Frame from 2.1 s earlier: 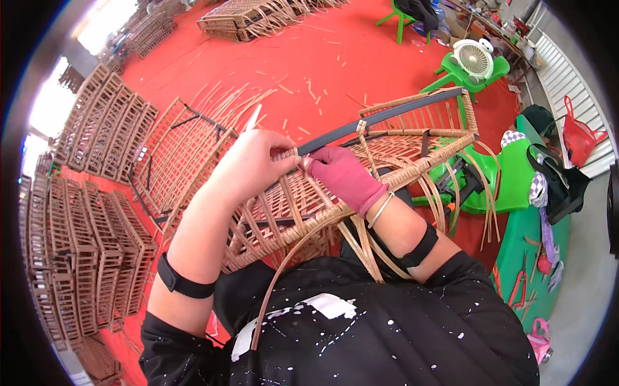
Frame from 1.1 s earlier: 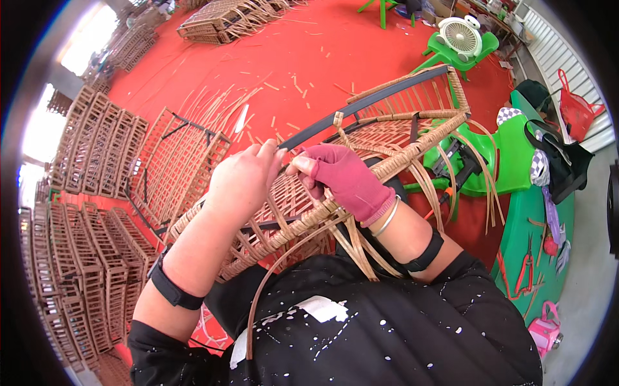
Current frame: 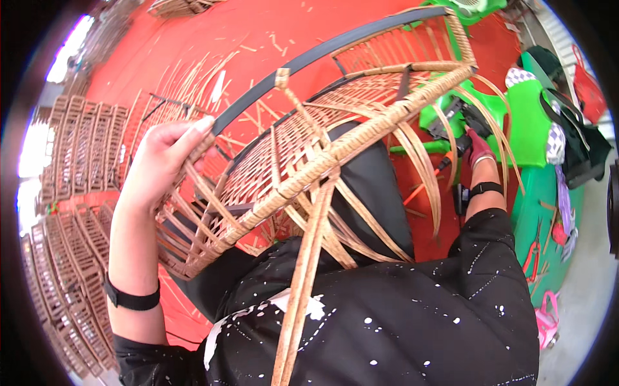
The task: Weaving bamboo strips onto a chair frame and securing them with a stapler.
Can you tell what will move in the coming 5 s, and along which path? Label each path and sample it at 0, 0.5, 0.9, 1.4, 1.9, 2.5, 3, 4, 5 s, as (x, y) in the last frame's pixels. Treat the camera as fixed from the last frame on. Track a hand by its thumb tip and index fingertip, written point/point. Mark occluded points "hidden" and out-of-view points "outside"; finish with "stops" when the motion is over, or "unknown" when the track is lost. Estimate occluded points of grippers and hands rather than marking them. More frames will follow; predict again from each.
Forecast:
woven bamboo chair frame: (300, 150) (274, 147) (262, 160) (261, 166) (253, 174) (251, 173) (278, 147) (310, 118) (291, 133)
black pneumatic stapler: (459, 124) (461, 127) (534, 117) (323, 155) (238, 141) (253, 130) (545, 109) (473, 127) (465, 124)
left hand: (207, 122)/(211, 142) (211, 124)/(215, 144) (222, 114)/(216, 145) (223, 109)/(227, 134) (230, 103)/(228, 131) (225, 103)/(225, 134) (219, 112)/(220, 140) (142, 144)/(156, 143) (160, 129)/(167, 118)
right hand: (469, 121)/(469, 133) (467, 122)/(465, 125) (527, 117)/(524, 117) (407, 204)/(413, 140) (324, 188)/(323, 160) (314, 174)/(320, 146) (529, 123)/(527, 100) (481, 120)/(476, 124) (521, 263)/(531, 268)

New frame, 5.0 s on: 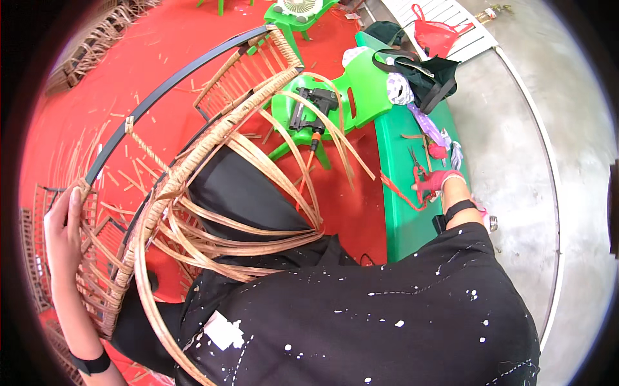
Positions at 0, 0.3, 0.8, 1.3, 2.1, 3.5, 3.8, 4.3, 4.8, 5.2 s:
woven bamboo chair frame: (174, 169) (158, 180) (129, 204) (126, 212) (124, 213) (128, 214) (126, 217) stops
red-handled snips: (420, 177) (427, 180) (450, 150) (147, 119) (115, 145) (428, 183) stops
left hand: (74, 194)/(76, 185) (85, 191)/(88, 181) (79, 182)/(93, 174) (78, 183)/(95, 180) (67, 180)/(78, 163) (74, 167)/(85, 174) (75, 174)/(85, 180) (78, 174)/(84, 173) (73, 175)/(87, 187) (73, 179)/(86, 191)
right hand: (415, 190)/(429, 190) (422, 193)/(435, 192) (442, 146)/(452, 145) (211, 98)/(198, 69) (177, 113)/(163, 91) (434, 83)/(430, 78) (111, 153)/(105, 171) (277, 204)/(273, 193) (185, 240)/(172, 243) (162, 255)/(149, 253)

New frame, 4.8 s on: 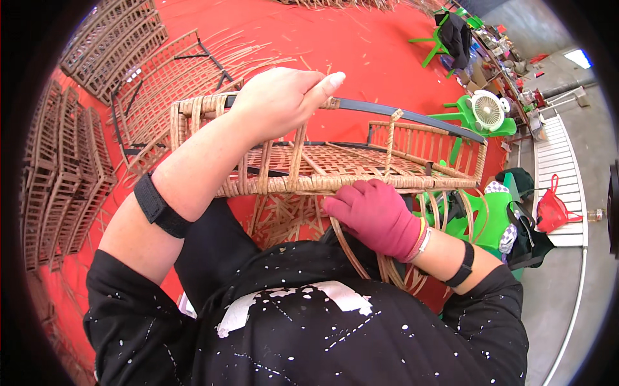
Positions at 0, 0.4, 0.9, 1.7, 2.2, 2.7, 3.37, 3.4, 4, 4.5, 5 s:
woven bamboo chair frame: (327, 156) (329, 156) (335, 154) (339, 154) (333, 158) (330, 155) (351, 152) (351, 152) (353, 151) (346, 154) (350, 150)
left hand: (337, 81)/(314, 97) (333, 82)/(312, 98) (317, 91)/(297, 105) (325, 101)/(316, 99) (334, 112)/(325, 103) (340, 113)/(328, 105) (324, 127)/(312, 132) (325, 125)/(312, 130) (325, 122)/(315, 129) (328, 121)/(320, 106) (334, 116)/(334, 96)
right hand: (345, 216)/(335, 208) (323, 207)/(318, 197) (337, 101)/(351, 97) (330, 84)/(332, 92) (358, 102)/(354, 95) (332, 127)/(320, 130) (335, 134)/(329, 144) (334, 136)/(329, 145) (333, 152)/(342, 166) (358, 97)/(369, 104) (318, 100)/(326, 98)

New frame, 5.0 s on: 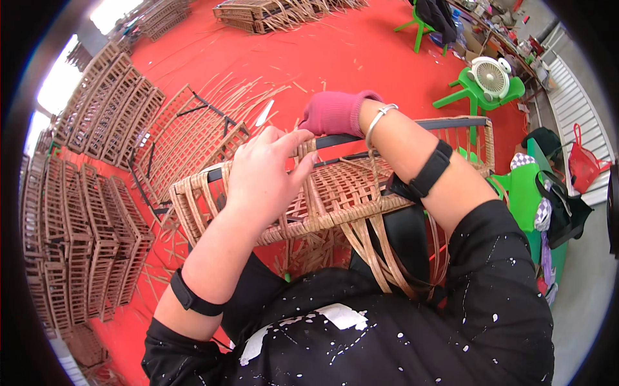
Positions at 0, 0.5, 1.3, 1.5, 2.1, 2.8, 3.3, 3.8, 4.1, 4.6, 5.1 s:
woven bamboo chair frame: (334, 183) (333, 188) (340, 187) (343, 183) (335, 186) (339, 189) (348, 182) (343, 189) (344, 185) (339, 193) (342, 192)
left hand: (309, 155)/(303, 135) (316, 157)/(312, 150) (315, 155)/(312, 146) (317, 154)/(311, 140) (327, 159)/(323, 150) (317, 170)/(306, 133) (312, 175)/(304, 178) (311, 163)/(298, 163) (316, 163)/(309, 135) (320, 152)/(312, 137) (322, 151)/(318, 149)
right hand: (300, 136)/(311, 129) (330, 176)/(335, 162) (323, 129)/(328, 132) (319, 119)/(330, 123) (356, 144)/(364, 140) (341, 170)/(337, 162) (335, 193)/(342, 189) (337, 161)/(344, 153) (313, 105)/(316, 101) (318, 121)/(326, 117) (331, 172)/(330, 175)

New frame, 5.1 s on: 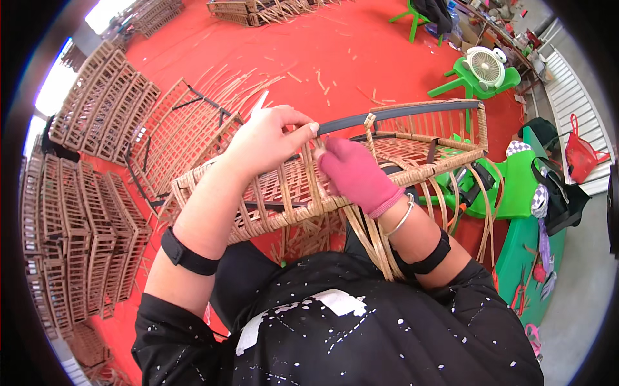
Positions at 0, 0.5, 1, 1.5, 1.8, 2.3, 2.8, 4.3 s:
woven bamboo chair frame: (334, 172) (333, 172) (344, 166) (345, 173) (350, 171) (349, 171) (342, 168) (336, 171)
left hand: (314, 131)/(310, 130) (311, 128)/(305, 132) (316, 139)/(314, 121) (317, 135)/(314, 124) (320, 135)/(319, 139) (318, 134)/(314, 132) (321, 137)/(316, 121) (308, 141)/(297, 133)
right hand: (323, 152)/(323, 156) (318, 108)/(328, 112) (312, 116)/(312, 115) (335, 144)/(338, 136) (318, 158)/(324, 153) (333, 142)/(328, 153) (335, 129)/(336, 128) (318, 132)/(320, 133)

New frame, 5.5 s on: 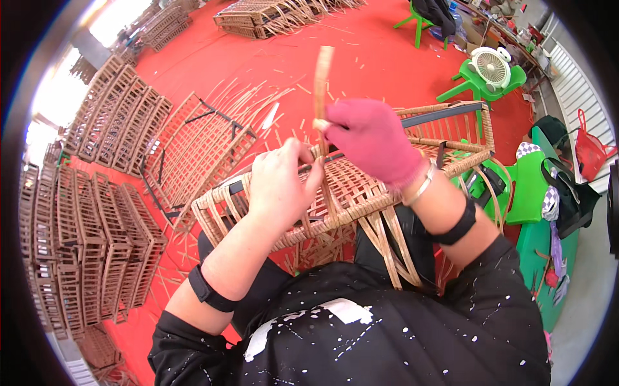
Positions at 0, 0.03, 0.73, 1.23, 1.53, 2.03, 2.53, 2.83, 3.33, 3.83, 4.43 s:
woven bamboo chair frame: (343, 183) (344, 181) (336, 191) (347, 189) (347, 187) (352, 182) (356, 180) (364, 181) (368, 180) (371, 176) (389, 178)
left hand: (315, 162)/(304, 161) (315, 162)/(304, 159) (323, 155)/(319, 146) (329, 152)/(327, 151) (325, 150)/(321, 149) (328, 166)/(332, 145) (326, 160)/(329, 142) (334, 155)/(332, 138) (331, 159)/(329, 142) (327, 158)/(323, 144) (331, 131)/(310, 151)
right hand: (323, 128)/(329, 127) (319, 122)/(324, 121) (345, 147)/(343, 141) (342, 162)/(343, 171) (330, 140)/(337, 141) (323, 130)/(333, 130) (339, 114)/(344, 106) (354, 175)/(358, 157) (342, 162)/(336, 179) (353, 149)/(341, 172) (518, 171)/(510, 175)

